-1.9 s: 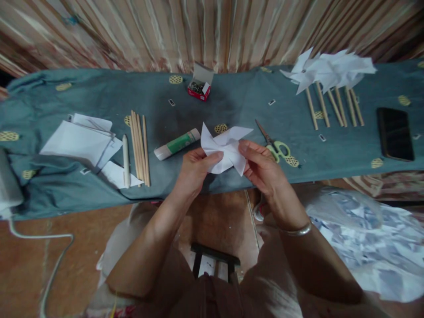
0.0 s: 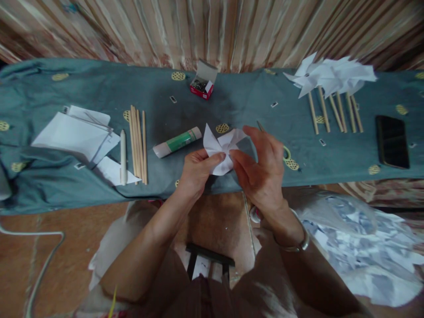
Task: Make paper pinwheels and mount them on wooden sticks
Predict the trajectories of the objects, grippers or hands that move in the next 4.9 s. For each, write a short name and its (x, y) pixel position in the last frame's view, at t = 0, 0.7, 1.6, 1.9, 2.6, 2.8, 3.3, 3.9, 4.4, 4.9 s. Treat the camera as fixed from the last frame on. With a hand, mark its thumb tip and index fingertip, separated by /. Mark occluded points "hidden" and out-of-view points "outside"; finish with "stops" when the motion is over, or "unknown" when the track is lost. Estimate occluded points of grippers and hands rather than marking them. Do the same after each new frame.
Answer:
right hand: (236, 158)/(228, 156) (232, 159)/(224, 155) (239, 158)/(238, 148) (238, 152)/(237, 156) (233, 154)/(236, 161) (235, 153)/(234, 161) (238, 150)/(237, 168) (237, 151)/(238, 169) (236, 154)/(240, 172) (233, 156)/(241, 173)

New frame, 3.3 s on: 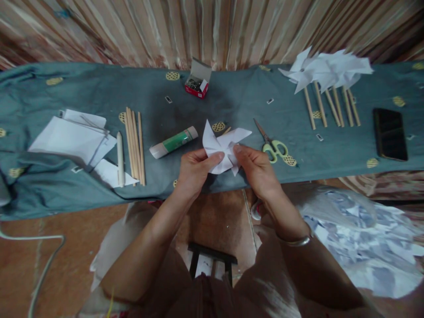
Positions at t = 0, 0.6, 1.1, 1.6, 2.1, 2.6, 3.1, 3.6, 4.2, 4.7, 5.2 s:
white paper pinwheel: (224, 148) (224, 148) (223, 149) (222, 150) (221, 148) (185, 130) (193, 138) (197, 141) (191, 136) (193, 138) (198, 139)
left hand: (227, 154)/(224, 153) (228, 154)/(224, 155) (228, 155)/(225, 157) (229, 157)/(225, 158) (222, 152)/(219, 151) (190, 134)/(186, 134) (195, 143)/(193, 142) (200, 145)/(198, 143) (196, 140)/(193, 140) (197, 140)/(193, 139) (201, 142)/(198, 141)
right hand: (233, 148)/(233, 166) (232, 149)/(235, 167) (231, 152)/(237, 169) (228, 154)/(237, 171) (238, 145)/(237, 164) (234, 147)/(227, 147) (223, 148)/(216, 143) (226, 151)/(218, 151) (223, 154)/(218, 153) (226, 157)/(221, 157) (230, 152)/(229, 151)

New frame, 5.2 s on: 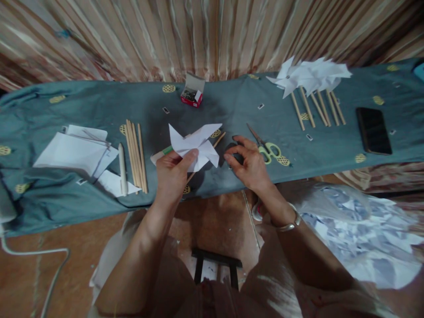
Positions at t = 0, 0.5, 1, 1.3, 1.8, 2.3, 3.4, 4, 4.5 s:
white paper pinwheel: (195, 147) (198, 147) (205, 151) (212, 155) (218, 158) (219, 159) (219, 159) (218, 157) (224, 162)
small metal thumbtack: hidden hidden hidden (230, 160) (224, 164) (224, 165) (227, 165) (220, 161) (224, 165)
left hand: (199, 150)/(196, 148) (203, 149)/(199, 149) (208, 155)/(206, 154) (213, 157)/(211, 156) (225, 162)/(222, 163) (226, 164)/(222, 164) (231, 168)/(223, 166) (223, 162)/(219, 159) (228, 168)/(223, 167)
right hand: (227, 157)/(225, 156) (226, 159)/(225, 158) (230, 163)/(227, 166) (233, 161)/(233, 162) (227, 167)/(227, 167) (226, 168)/(228, 169) (227, 168)/(228, 167) (236, 155)/(236, 152) (223, 168)/(231, 167)

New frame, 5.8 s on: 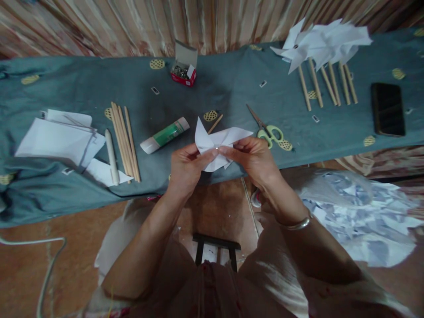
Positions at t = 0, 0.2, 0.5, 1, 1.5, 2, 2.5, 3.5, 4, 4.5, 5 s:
white paper pinwheel: (219, 146) (218, 146) (217, 146) (219, 145) (239, 140) (244, 146) (237, 161) (253, 147) (255, 144) (253, 140) (230, 151)
wooden stick: (215, 124) (215, 124) (215, 124) (215, 124) (198, 126) (199, 127) (225, 138) (230, 164) (230, 165) (230, 166) (204, 196)
left hand: (223, 151)/(217, 146) (222, 150)/(216, 147) (220, 150)/(215, 146) (222, 152)/(217, 149) (199, 141)/(202, 133) (193, 142)/(200, 129) (215, 158)/(215, 159) (224, 172)/(225, 169) (224, 173)/(225, 171) (224, 173)/(225, 170) (213, 189)/(212, 183)
right hand: (215, 150)/(228, 155) (216, 149)/(229, 154) (216, 152)/(227, 155) (217, 151)/(224, 154) (242, 142)/(247, 147) (250, 151)/(253, 155) (247, 167)/(243, 165) (264, 155)/(266, 146) (268, 154)/(268, 143) (261, 146)/(257, 147) (230, 153)/(231, 154)

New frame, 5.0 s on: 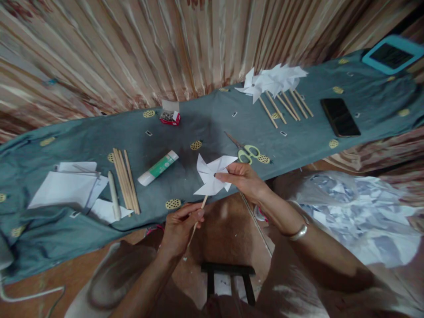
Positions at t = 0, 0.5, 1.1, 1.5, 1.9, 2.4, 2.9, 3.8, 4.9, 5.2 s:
white paper pinwheel: (214, 175) (210, 177) (211, 179) (210, 179) (210, 179) (210, 179) (209, 180) (206, 152) (215, 137) (217, 138)
wooden stick: (198, 217) (194, 224) (211, 225) (212, 225) (213, 225) (214, 226) (212, 225) (207, 196) (212, 181) (212, 181)
small metal thumbtack: hidden hidden hidden hidden hidden hidden hidden (206, 151) (215, 136) (217, 138)
left hand: (206, 210)/(206, 204) (205, 215)/(202, 209) (218, 217)/(215, 212) (218, 217)/(216, 213) (219, 217)/(216, 214) (220, 217)/(217, 214) (219, 217)/(216, 212) (214, 190)/(210, 188) (218, 185)/(213, 182) (216, 186)/(212, 182)
right hand: (213, 177)/(217, 177) (210, 181)/(215, 181) (213, 181)/(218, 175) (211, 185)/(216, 175) (212, 184)/(216, 175) (213, 184)/(216, 175) (206, 188)/(215, 179) (234, 143)/(227, 152) (216, 161)/(214, 166) (241, 137)/(243, 145)

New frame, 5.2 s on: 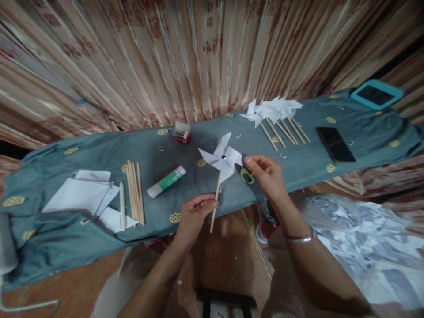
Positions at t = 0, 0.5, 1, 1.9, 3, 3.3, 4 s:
white paper pinwheel: (223, 157) (219, 156) (218, 154) (218, 155) (218, 154) (216, 153) (215, 152)
wooden stick: (217, 197) (214, 195) (213, 192) (214, 193) (213, 193) (213, 191) (212, 190)
small metal thumbtack: (223, 157) (219, 155) (218, 153) (218, 153) (218, 153) (216, 153) (215, 151)
right hand: (244, 158)/(246, 165) (236, 164)/(238, 168) (230, 170)/(232, 172) (221, 176)/(223, 180) (237, 163)/(239, 165) (234, 167)/(236, 169) (225, 174)/(228, 177)

